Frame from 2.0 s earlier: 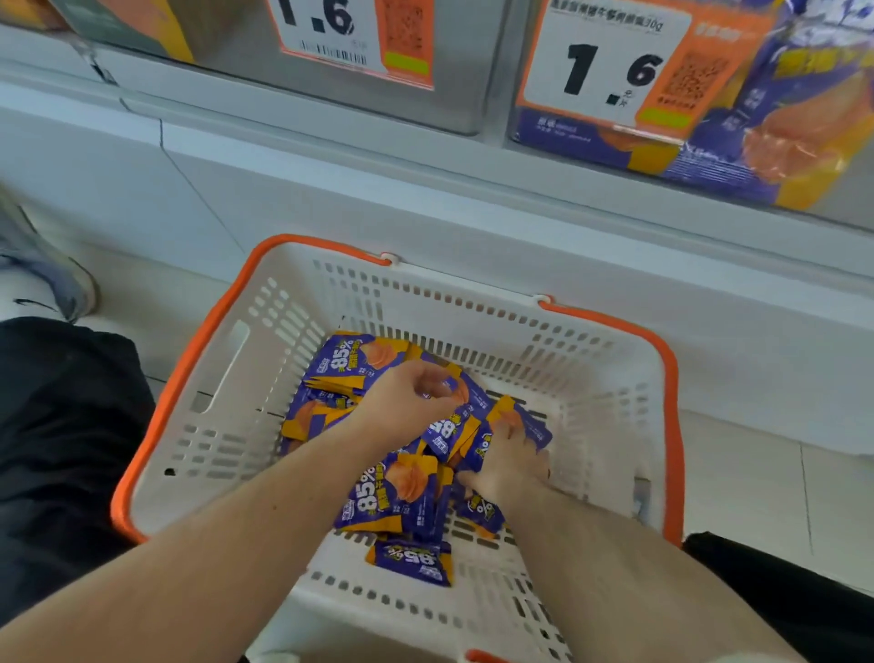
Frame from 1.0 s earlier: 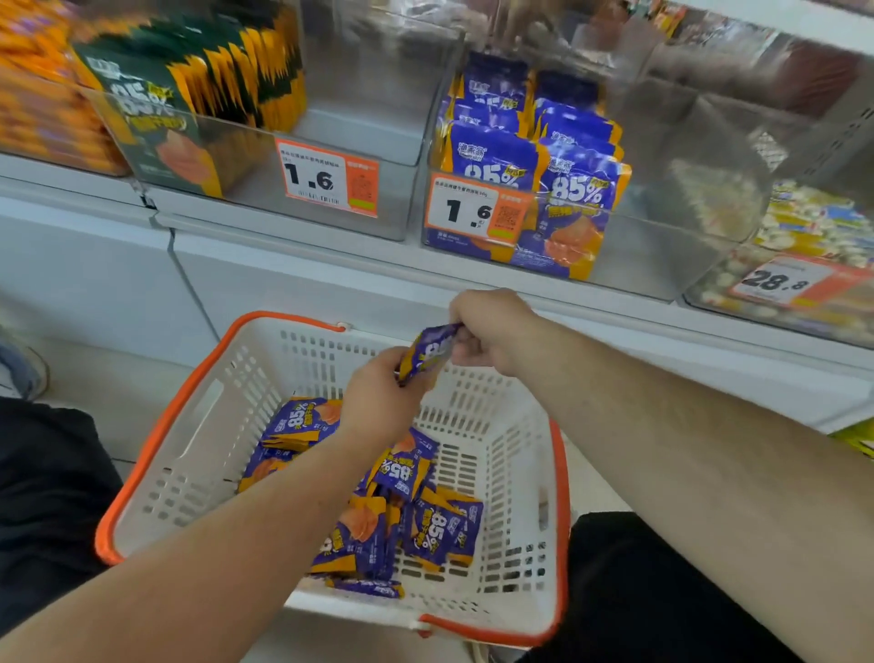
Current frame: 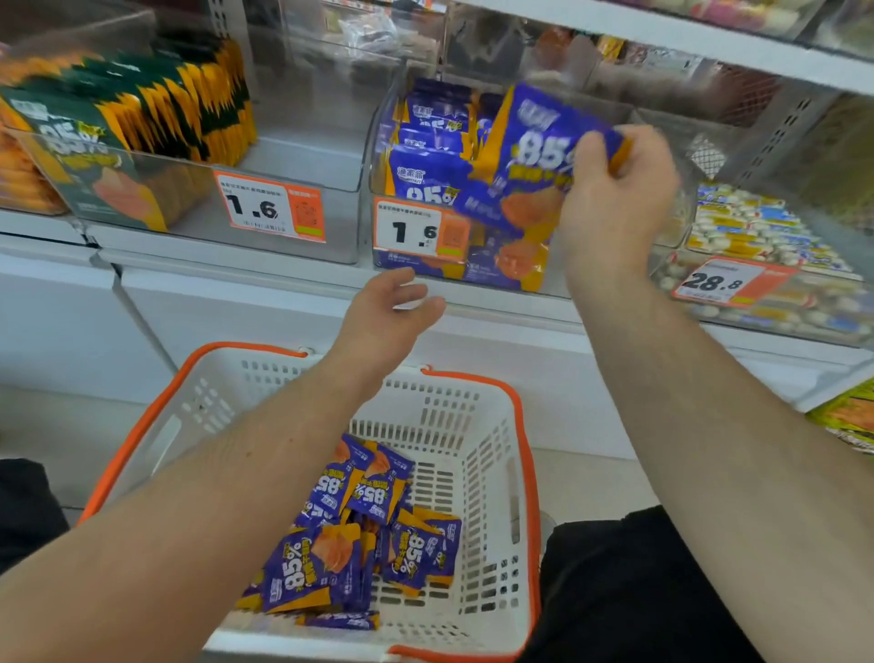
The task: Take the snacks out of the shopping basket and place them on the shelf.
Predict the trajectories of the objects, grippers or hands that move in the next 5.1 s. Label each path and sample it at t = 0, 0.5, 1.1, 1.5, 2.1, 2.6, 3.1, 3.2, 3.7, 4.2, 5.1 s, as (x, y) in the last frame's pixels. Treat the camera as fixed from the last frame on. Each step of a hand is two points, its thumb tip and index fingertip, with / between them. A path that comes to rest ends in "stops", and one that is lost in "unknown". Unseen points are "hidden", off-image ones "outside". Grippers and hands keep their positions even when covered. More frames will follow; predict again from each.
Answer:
purple and yellow snack packet: (538, 161) (517, 223) (523, 229) (523, 229) (523, 229) (523, 229) (523, 229) (523, 229) (523, 229) hidden hidden
purple and yellow snack packet: (378, 483) (378, 483) (378, 483) (378, 483) (387, 470) (410, 445) (426, 360) (431, 347) (565, 143) (518, 227) (506, 245)
left hand: (440, 294)/(417, 267) (450, 322)/(439, 301) (422, 392)/(416, 371) (346, 452)/(345, 434) (342, 456)/(344, 437) (399, 431)/(388, 387) (413, 347)/(419, 337) (421, 333)/(425, 322) (439, 297)/(427, 276) (432, 332)/(428, 314) (329, 462)/(329, 446)
right hand: (587, 140)/(589, 153) (563, 174)/(552, 190) (422, 305)/(427, 273) (402, 486)/(398, 490) (399, 493)/(403, 494) (416, 399)/(389, 408) (426, 303)/(444, 312) (436, 288)/(454, 304) (624, 118)/(613, 118) (557, 194)/(564, 181) (341, 562)/(345, 530)

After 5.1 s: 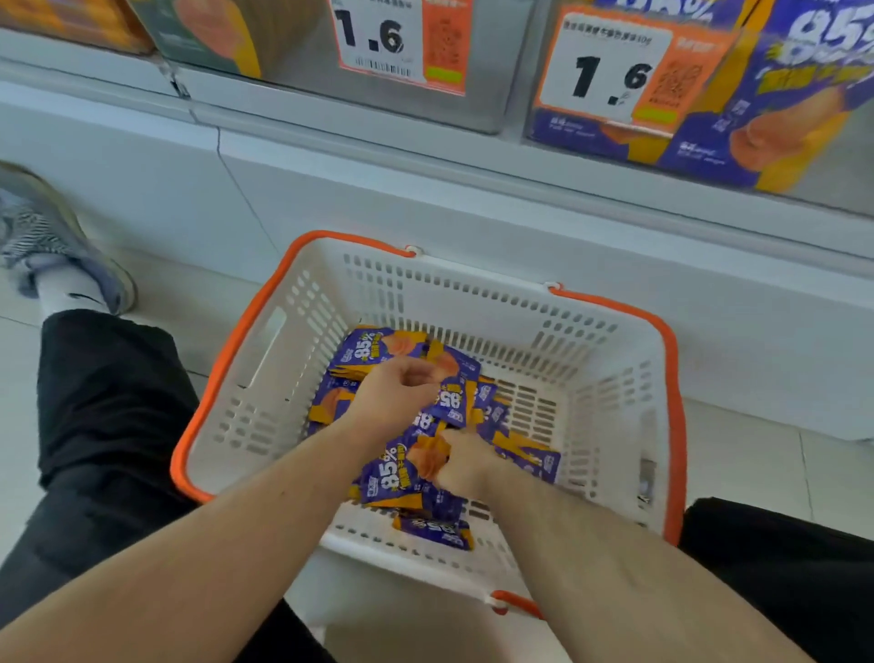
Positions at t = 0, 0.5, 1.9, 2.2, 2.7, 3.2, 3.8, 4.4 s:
purple and yellow snack packet: (406, 466) (448, 408) outside (782, 81) (767, 108) stops
purple and yellow snack packet: hidden hidden hidden hidden hidden hidden (455, 460) (512, 323)
left hand: (433, 381)/(434, 363) (428, 381)/(392, 351) (601, 179)/(656, 27) (614, 176)/(661, 19) (450, 376)/(459, 357) (399, 457)/(407, 416) (419, 451)/(403, 426) (499, 332)/(495, 306)
right hand: (436, 474)/(438, 442) (484, 409)/(481, 409) outside outside (492, 386)/(497, 397) (453, 452)/(462, 452) (452, 449)/(465, 456) (545, 320)/(568, 322)

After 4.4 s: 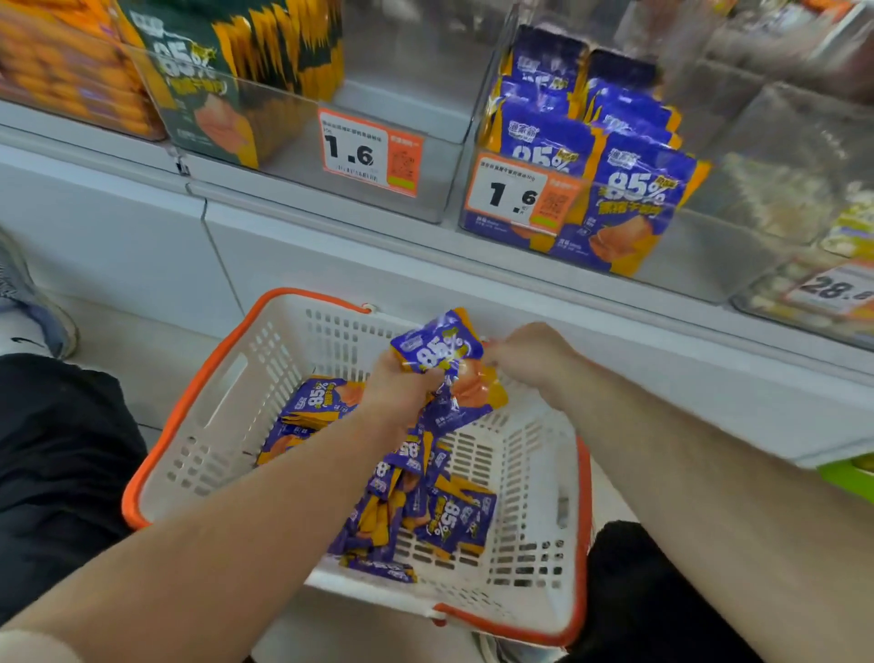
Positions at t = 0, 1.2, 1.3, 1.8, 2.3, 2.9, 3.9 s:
purple and yellow snack packet: (452, 369) (617, 207) (617, 207) (624, 211) stops
purple and yellow snack packet: hidden hidden hidden hidden (410, 478) (432, 454) (607, 296)
left hand: (441, 374)/(438, 353) (524, 256)/(537, 166) (527, 254)/(537, 165) (447, 388)/(446, 335) (378, 425)/(379, 407) (390, 434)/(398, 409) (615, 277)/(628, 265)
right hand: (476, 363)/(494, 366) (687, 168)/(675, 179) (688, 175)/(682, 182) (481, 312)/(480, 309) (401, 458)/(417, 469) (469, 425)/(461, 400) (608, 276)/(620, 238)

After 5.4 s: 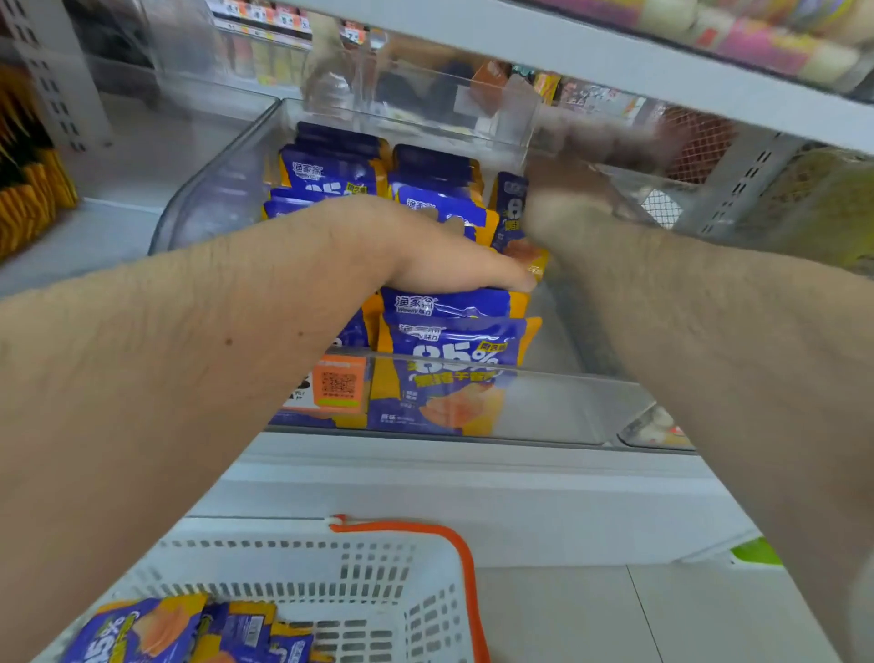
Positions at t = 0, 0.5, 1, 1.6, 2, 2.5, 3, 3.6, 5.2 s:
purple and yellow snack packet: outside outside outside outside outside outside outside (435, 660) hidden

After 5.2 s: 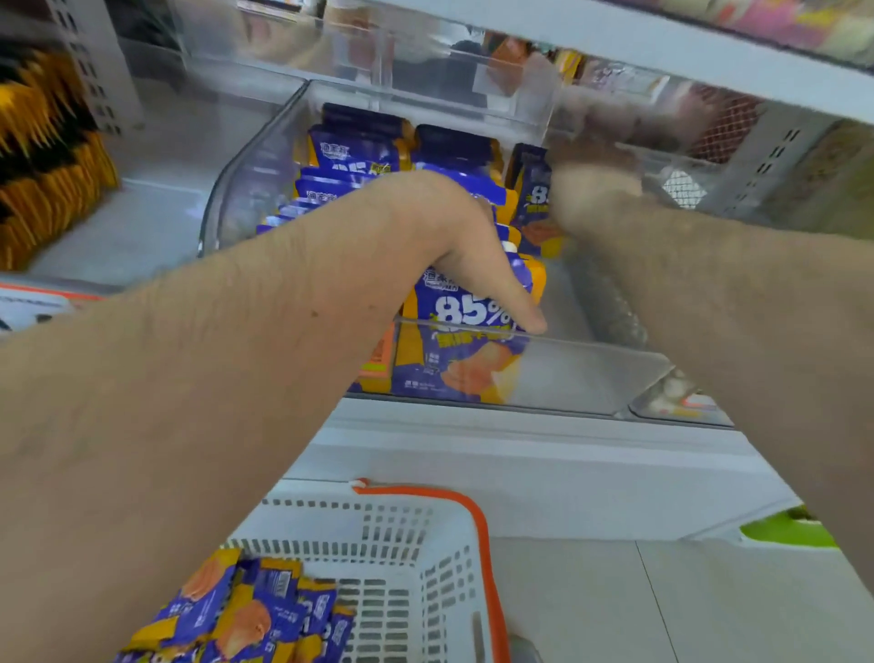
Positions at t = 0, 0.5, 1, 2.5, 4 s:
purple and yellow snack packet: hidden hidden (539, 180) hidden (576, 234)
purple and yellow snack packet: outside outside outside outside (610, 456)

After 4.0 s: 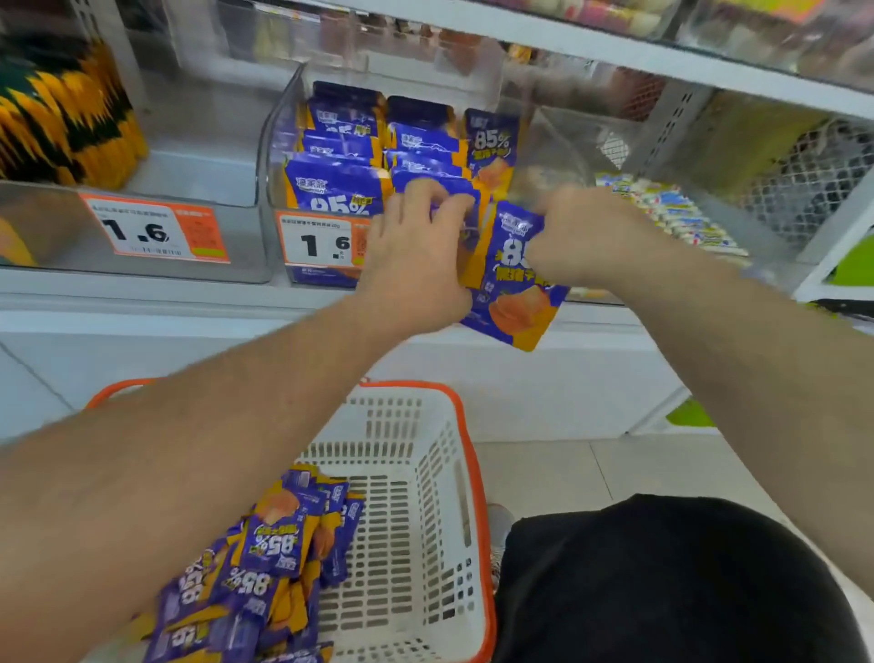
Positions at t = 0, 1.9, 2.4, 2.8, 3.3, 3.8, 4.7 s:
purple and yellow snack packet: (516, 275) (482, 146) stops
purple and yellow snack packet: (277, 528) (277, 528) (277, 528) (277, 528) (277, 528) (312, 524) (395, 478)
left hand: (465, 279)/(461, 204) (481, 243)/(464, 153) (494, 223)/(502, 162) (400, 388)/(394, 348) (252, 482)/(248, 464) (239, 503)/(247, 487) (354, 465)/(357, 447)
right hand: (541, 243)/(544, 244) (507, 147)/(505, 139) (502, 164)/(497, 173) (378, 336)/(386, 337) (298, 534)/(307, 534) (316, 529)/(335, 528) (375, 431)/(350, 426)

